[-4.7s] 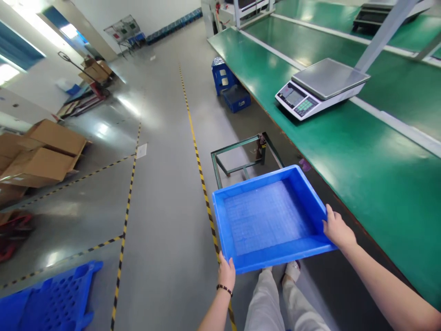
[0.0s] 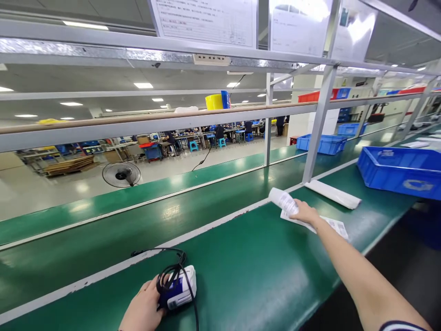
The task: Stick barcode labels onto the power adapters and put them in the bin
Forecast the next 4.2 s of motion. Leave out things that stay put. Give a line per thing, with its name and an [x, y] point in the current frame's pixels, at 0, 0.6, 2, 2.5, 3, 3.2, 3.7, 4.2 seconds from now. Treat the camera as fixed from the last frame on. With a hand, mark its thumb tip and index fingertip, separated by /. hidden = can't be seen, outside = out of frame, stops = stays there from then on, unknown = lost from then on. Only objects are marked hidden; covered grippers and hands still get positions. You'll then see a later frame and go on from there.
white and blue power adapter with black cord: [172, 290] [141, 308] [141, 308] [141, 308] [141, 308] [139, 314] outside outside
barcode label sheet: [289, 206] [243, 272] [239, 280] [234, 273] [230, 262] [224, 273] stops
small barcode sticker: hidden hidden hidden hidden [190, 222] [151, 256] [145, 279] [124, 297]
left hand: [154, 309]/[168, 277] [229, 290]/[219, 258] [226, 272]/[229, 274] [225, 274]/[228, 274] [220, 291]/[215, 269] outside outside outside
right hand: [289, 216]/[292, 202] [268, 279]/[248, 255] [239, 271]/[233, 263] unknown

